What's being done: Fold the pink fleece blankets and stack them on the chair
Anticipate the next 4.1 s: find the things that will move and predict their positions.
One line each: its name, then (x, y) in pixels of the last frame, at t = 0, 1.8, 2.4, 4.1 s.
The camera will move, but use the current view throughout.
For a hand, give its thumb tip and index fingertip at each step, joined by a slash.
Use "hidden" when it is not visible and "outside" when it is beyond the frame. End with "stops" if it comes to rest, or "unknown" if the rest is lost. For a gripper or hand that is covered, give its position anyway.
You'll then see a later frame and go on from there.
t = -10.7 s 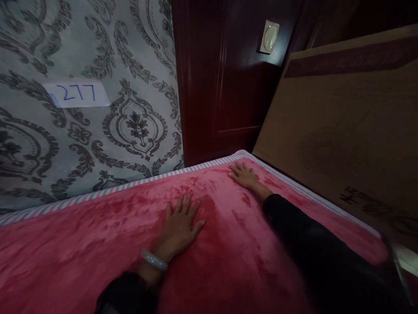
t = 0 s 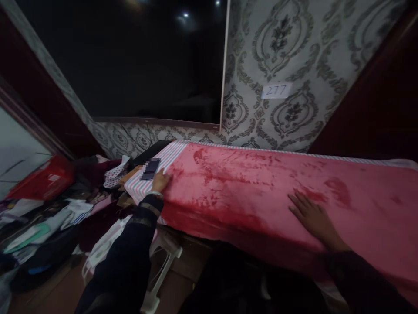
pink fleece blanket: (300, 196) hidden (305, 210) (290, 201)
right hand: (291, 207)/(288, 196) (278, 203)/(279, 190) (265, 200)/(266, 187) (341, 121)/(334, 121)

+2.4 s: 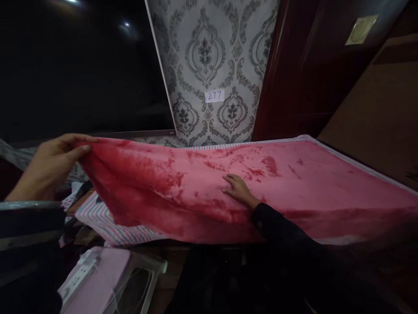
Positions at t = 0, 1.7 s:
left hand: (92, 148)/(97, 144) (122, 131)/(121, 134)
right hand: (222, 190)/(222, 179) (252, 118)/(250, 118)

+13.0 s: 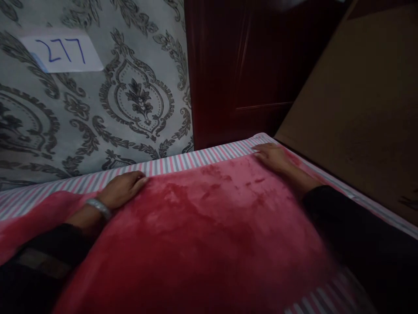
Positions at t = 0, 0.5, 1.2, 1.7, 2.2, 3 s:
pink fleece blanket: (189, 231) (191, 229) (190, 207) stops
left hand: (150, 179)/(147, 182) (172, 172)/(169, 177) (181, 169)/(176, 165) (229, 212)/(231, 193) stops
right hand: (255, 154)/(250, 149) (235, 158)/(231, 159) (339, 185)/(334, 190) (334, 187)/(330, 187) (332, 187)/(322, 185) (343, 188)/(340, 186)

